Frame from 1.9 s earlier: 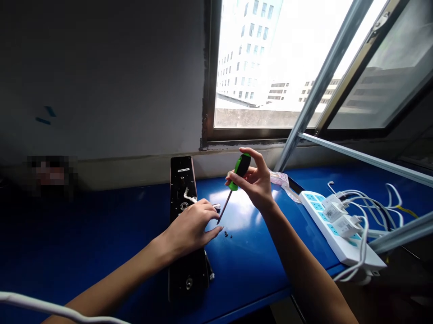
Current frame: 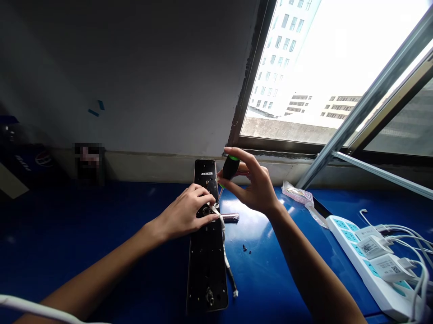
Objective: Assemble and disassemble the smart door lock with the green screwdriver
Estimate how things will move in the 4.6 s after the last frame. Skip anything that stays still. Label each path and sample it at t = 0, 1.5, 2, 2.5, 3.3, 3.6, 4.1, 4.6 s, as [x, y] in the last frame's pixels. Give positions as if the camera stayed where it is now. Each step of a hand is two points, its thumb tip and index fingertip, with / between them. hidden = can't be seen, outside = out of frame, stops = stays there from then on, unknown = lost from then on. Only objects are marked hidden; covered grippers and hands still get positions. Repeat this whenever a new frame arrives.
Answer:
left hand: [219, 218]/[215, 209] [213, 214]/[217, 209] [214, 214]/[216, 207] [213, 214]/[216, 207] [213, 214]/[216, 208] [212, 215]/[216, 207] [212, 215]/[216, 208] [218, 246]/[220, 208]
right hand: [223, 182]/[224, 150] [235, 171]/[229, 151] [226, 177]/[228, 155] [236, 170]/[230, 153] [235, 170]/[231, 151] [229, 175]/[229, 155] [226, 179]/[220, 160] [221, 181]/[221, 152]

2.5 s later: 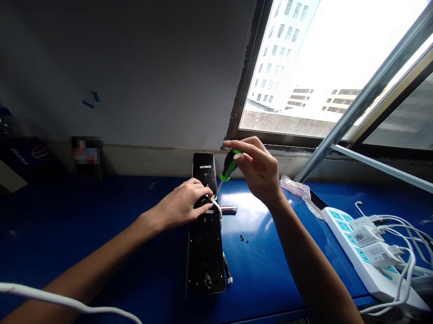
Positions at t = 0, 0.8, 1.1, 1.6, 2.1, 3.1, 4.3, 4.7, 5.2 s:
green and black screwdriver: [227, 170] [228, 169] [229, 170] [224, 170] [225, 162] [278, 202] [284, 199] [257, 201] [252, 202]
small black screw: hidden hidden hidden hidden hidden hidden [239, 231] [209, 239] [206, 242]
left hand: [211, 205]/[214, 199] [211, 205]/[214, 199] [210, 206]/[214, 199] [210, 207]/[214, 199] [216, 236]/[218, 200] unknown
right hand: [233, 160]/[226, 143] [232, 160]/[228, 141] [226, 166]/[226, 145] [222, 169]/[217, 150] [218, 172]/[218, 143] [268, 203]/[279, 178] [271, 201]/[301, 174] [245, 202]/[276, 174] [241, 202]/[269, 173]

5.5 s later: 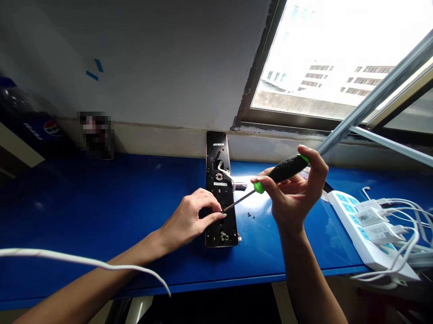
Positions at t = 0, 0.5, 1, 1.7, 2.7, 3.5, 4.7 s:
green and black screwdriver: [273, 177] [280, 175] [301, 210] [285, 224] [290, 236] [290, 234] [280, 223]
small black screw: [223, 211] [232, 208] [254, 237] [251, 242] [261, 252] [260, 250] [250, 242]
left hand: [224, 217]/[221, 216] [224, 211]/[229, 203] [233, 240]/[237, 215] [238, 242]/[237, 215] stops
right hand: [256, 180]/[299, 150] [266, 183]/[309, 147] [279, 216]/[341, 189] [266, 233]/[314, 212] [290, 237]/[308, 219] [285, 240]/[301, 216] [287, 226]/[294, 203]

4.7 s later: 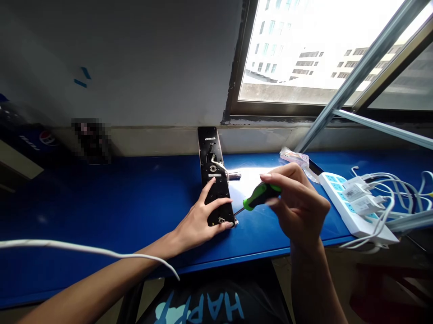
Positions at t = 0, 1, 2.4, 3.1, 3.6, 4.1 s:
green and black screwdriver: [258, 196] [258, 195] [299, 181] [243, 182] [220, 196] [213, 203]
small black screw: [234, 215] [238, 213] [248, 203] [207, 212] [206, 217] [192, 225]
left hand: [232, 227]/[232, 203] [232, 225]/[230, 199] [224, 207]/[231, 201] [211, 217]/[213, 216] [207, 233]/[215, 223] [210, 233]/[212, 215]
right hand: [265, 199]/[267, 177] [261, 199]/[265, 178] [282, 184]/[322, 156] [233, 190]/[254, 157] [218, 210]/[218, 174] [227, 208]/[215, 183]

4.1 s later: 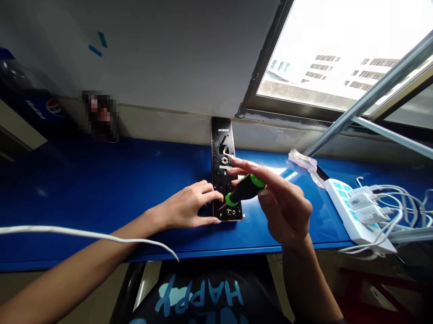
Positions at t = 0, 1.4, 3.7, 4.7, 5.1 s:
green and black screwdriver: [242, 191] [243, 186] [270, 176] [298, 179] [298, 178]
small black screw: [218, 211] [230, 208] hidden hidden hidden
left hand: [217, 222]/[221, 205] [222, 220]/[218, 207] [221, 213]/[221, 203] [251, 197]/[252, 201] [252, 197]/[252, 200]
right hand: [252, 199]/[251, 170] [249, 193]/[242, 164] [253, 186]/[288, 147] [285, 182]/[311, 160] [285, 182]/[310, 159]

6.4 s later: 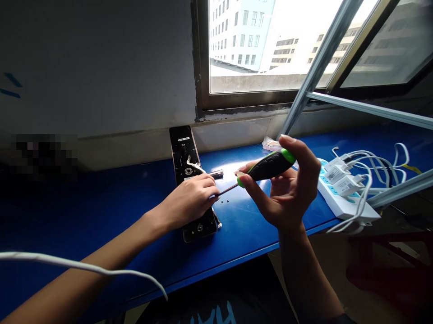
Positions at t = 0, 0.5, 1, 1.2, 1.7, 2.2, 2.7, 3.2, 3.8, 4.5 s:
green and black screwdriver: [260, 171] [186, 157] [182, 166] [186, 163] [195, 161] [193, 160] [156, 164] [158, 180] [153, 173] [152, 177]
small black screw: [217, 195] [181, 199] [178, 205] [179, 205] [179, 206] [177, 203] [176, 200] [170, 201] [160, 203] [160, 202]
left hand: [219, 196]/[218, 201] [182, 204]/[184, 203] [182, 208]/[179, 210] [181, 208]/[181, 210] [180, 209]/[179, 211] [178, 207]/[176, 208] [178, 217]/[179, 203] [179, 214]/[182, 200] [182, 214]/[184, 195] [183, 214]/[184, 197]
right hand: [241, 179]/[280, 142] [179, 174]/[184, 123] [180, 180]/[178, 133] [182, 177]/[183, 130] [188, 171]/[201, 126] [183, 173]/[206, 126] [165, 184]/[143, 131] [159, 199]/[130, 161] [171, 171]/[144, 144] [171, 173]/[140, 147]

